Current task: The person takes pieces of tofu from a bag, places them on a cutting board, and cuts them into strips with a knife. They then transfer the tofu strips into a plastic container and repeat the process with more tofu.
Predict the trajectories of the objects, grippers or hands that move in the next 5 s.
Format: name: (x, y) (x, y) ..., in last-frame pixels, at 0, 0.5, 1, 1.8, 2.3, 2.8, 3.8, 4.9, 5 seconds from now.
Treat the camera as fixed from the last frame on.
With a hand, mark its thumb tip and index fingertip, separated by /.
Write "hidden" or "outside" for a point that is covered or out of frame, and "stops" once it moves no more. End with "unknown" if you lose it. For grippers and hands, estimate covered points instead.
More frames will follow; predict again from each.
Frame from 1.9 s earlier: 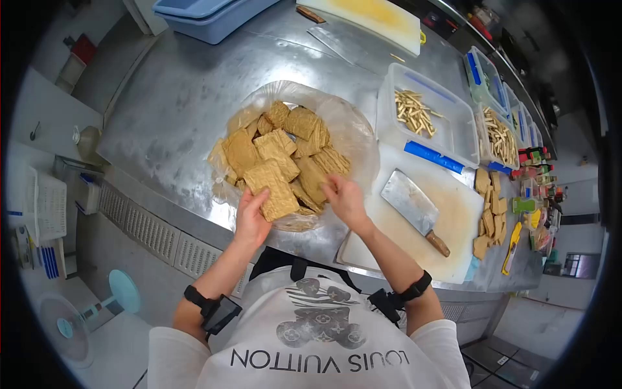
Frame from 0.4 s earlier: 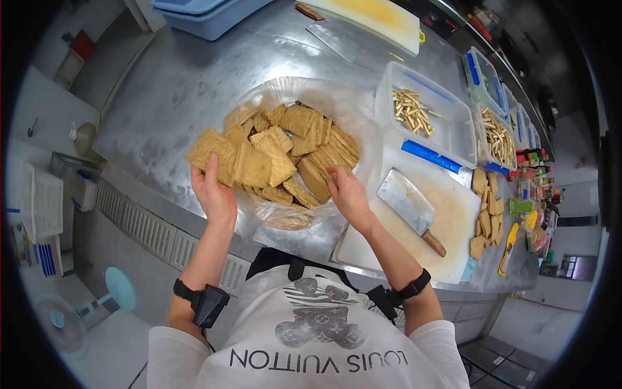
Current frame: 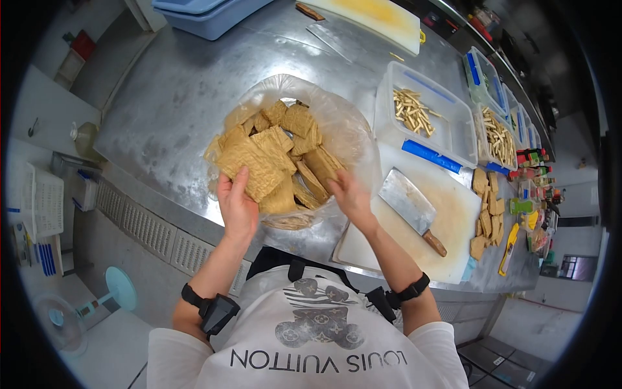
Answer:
cleaver with wooden handle: (410, 205) (410, 205) (410, 205) (410, 205) (410, 205) (410, 205) (410, 205) (442, 221) (447, 222)
stack of tofu slabs: (249, 167) (283, 182) (252, 179) (260, 180) (279, 186) (264, 184) (371, 224) (431, 233) (432, 234)
left hand: (243, 168)/(238, 151) (278, 178)/(271, 162) (244, 179)/(237, 164) (252, 181)/(246, 164) (273, 181)/(267, 164) (254, 179)/(246, 163) (366, 230)/(362, 204) (412, 243)/(422, 212) (414, 242)/(425, 212)
right hand: (329, 184)/(334, 178) (329, 172)/(333, 169) (319, 194)/(324, 188) (321, 183)/(320, 175) (306, 180)/(306, 171) (322, 180)/(327, 172) (398, 224)/(403, 212) (456, 261)/(459, 251) (457, 262)/(461, 253)

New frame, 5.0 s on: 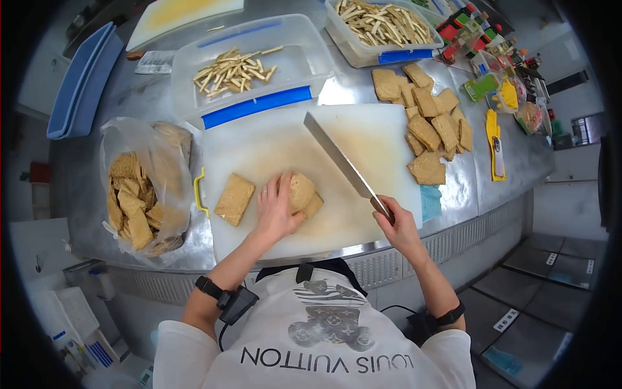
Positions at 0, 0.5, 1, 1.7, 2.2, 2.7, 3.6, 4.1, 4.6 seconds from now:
cleaver with wooden handle: (346, 163) (342, 162) (342, 161) (348, 160) (332, 169) (309, 183) (310, 183) (311, 183) (312, 190)
stack of tofu slabs: (302, 196) (304, 202) (309, 199) (324, 208) (315, 198) (324, 203) (319, 197) (320, 200) (318, 204)
pale-edged tofu slab: (300, 190) (285, 191) (297, 190) (425, 136) stops
left hand: (298, 213)/(288, 172) (295, 212)/(280, 185) (315, 204)/(308, 182) (338, 149)/(320, 114) (312, 220)/(307, 190) (325, 214)/(322, 193) (324, 208)/(325, 196) (324, 210)/(323, 197) (320, 214)/(322, 198)
right hand: (375, 215)/(378, 199) (379, 211)/(381, 196) (382, 207)/(385, 194) (383, 208)/(385, 197) (370, 215)/(369, 200) (355, 216)/(351, 201) (355, 213)/(349, 197) (359, 214)/(353, 198) (361, 221)/(356, 205)

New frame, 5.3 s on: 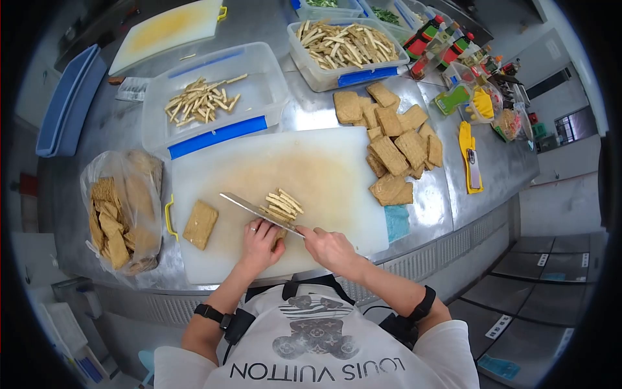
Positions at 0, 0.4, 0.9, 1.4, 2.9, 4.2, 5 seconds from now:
cleaver with wooden handle: (263, 215) (261, 217) (265, 221) (266, 222) (257, 232) (268, 220) (266, 220)
stack of tofu slabs: (274, 230) (273, 230) (271, 228) (271, 235) (265, 246) (272, 233) (270, 231)
left hand: (279, 240)/(280, 226) (277, 242)/(277, 228) (276, 245)/(277, 232) (275, 248)/(275, 236) (272, 253)/(270, 239) (278, 239)/(280, 227) (276, 239)/(278, 228)
right hand: (309, 242)/(303, 227) (308, 244)/(302, 230) (310, 246)/(303, 231) (309, 249)/(303, 234) (305, 258)/(297, 245) (313, 248)/(308, 234) (312, 250)/(306, 237)

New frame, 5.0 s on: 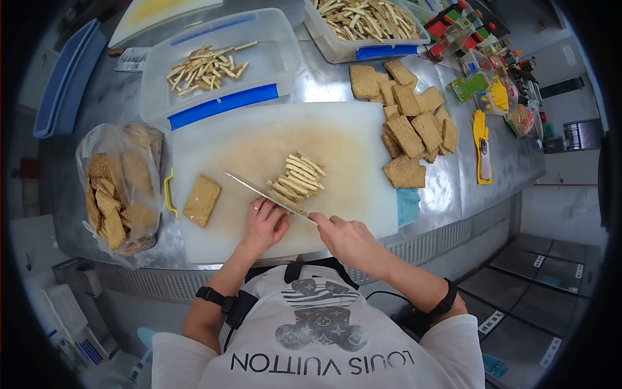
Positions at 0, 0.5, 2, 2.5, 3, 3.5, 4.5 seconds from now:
cleaver with wooden handle: (273, 197) (275, 201) (276, 178) (275, 198) (287, 181) (297, 177) (301, 177)
rectangular tofu slab: (201, 200) (201, 200) (201, 200) (214, 201) (227, 205) stops
pile of tofu strips: (298, 178) (298, 178) (304, 176) (300, 164) stops
wrinkled tofu slab: hidden hidden hidden hidden (120, 224) (107, 213) (89, 223)
left hand: (282, 217)/(285, 206) (280, 215)/(284, 206) (278, 212)/(280, 206) (223, 215)/(205, 196) (118, 231)/(99, 227) (96, 220)/(94, 218) (125, 197)/(124, 193)
right hand: (322, 232)/(317, 218) (319, 229)/(316, 217) (314, 215)/(312, 205) (317, 227)/(314, 217) (323, 211)/(323, 205) (329, 209)/(331, 202) (332, 209)/(333, 195)

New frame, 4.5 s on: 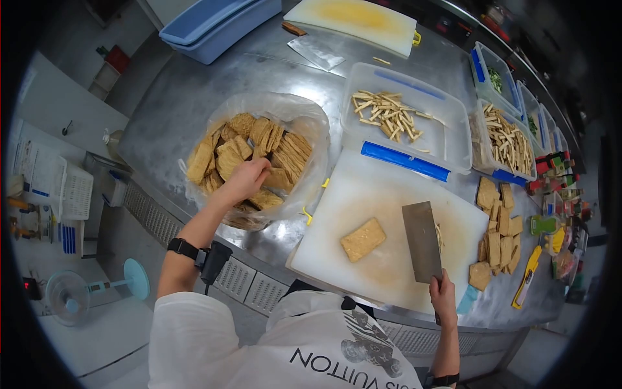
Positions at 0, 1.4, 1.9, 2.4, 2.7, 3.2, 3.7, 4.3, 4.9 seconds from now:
cleaver with wooden handle: (423, 246) (424, 246) (423, 245) (422, 245) (423, 244) (423, 243) (419, 238) (421, 245) (407, 238)
rectangular tofu slab: (363, 239) (363, 239) (363, 239) (363, 239) (363, 239) (365, 240) (390, 247) stops
rectangular tofu slab: hidden hidden (272, 177) (277, 182) (274, 183) (364, 239) (394, 246) stops
left hand: (267, 173)/(267, 168) (231, 172)/(233, 144) (259, 177)/(264, 171) (270, 190)/(286, 167) (266, 186)/(274, 171) (357, 244)/(356, 226) (381, 262)/(391, 239) (382, 263)/(389, 251) (390, 263)/(395, 251)
right hand: (434, 279)/(437, 270) (433, 279)/(440, 266) (434, 279)/(436, 276) (433, 278)/(437, 275) (434, 277)/(437, 274) (432, 278)/(436, 271) (427, 275)/(428, 265) (427, 282)/(429, 273) (415, 277)/(417, 262)

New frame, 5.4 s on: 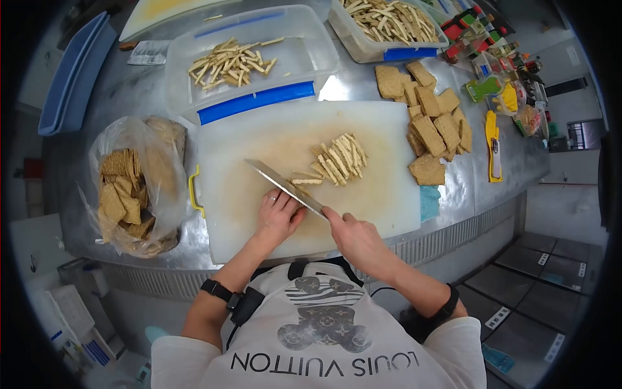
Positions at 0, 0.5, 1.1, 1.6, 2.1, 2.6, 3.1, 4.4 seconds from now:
cleaver with wooden handle: (290, 191) (285, 187) (285, 181) (283, 186) (284, 197) (283, 202) (275, 198) (266, 203)
rectangular tofu slab: (294, 202) (294, 205) (294, 206) (291, 208) (287, 212) (284, 215) (284, 217) (280, 221)
rectangular tofu slab: (294, 200) (295, 204) (295, 205) (292, 207) (288, 211) (285, 214) (285, 215) (280, 220)
left hand: (300, 211)/(299, 196) (298, 213)/(300, 198) (297, 215)/(299, 201) (294, 218)/(296, 203) (291, 221)/(294, 207) (289, 224)/(290, 209) (288, 226)/(290, 210) (284, 231)/(286, 217)
right hand: (336, 230)/(328, 209) (328, 224)/(322, 206) (326, 214)/(320, 198) (329, 220)/(322, 203) (333, 232)/(326, 213) (331, 237)/(324, 221) (322, 231)/(316, 213) (315, 233)/(314, 224)

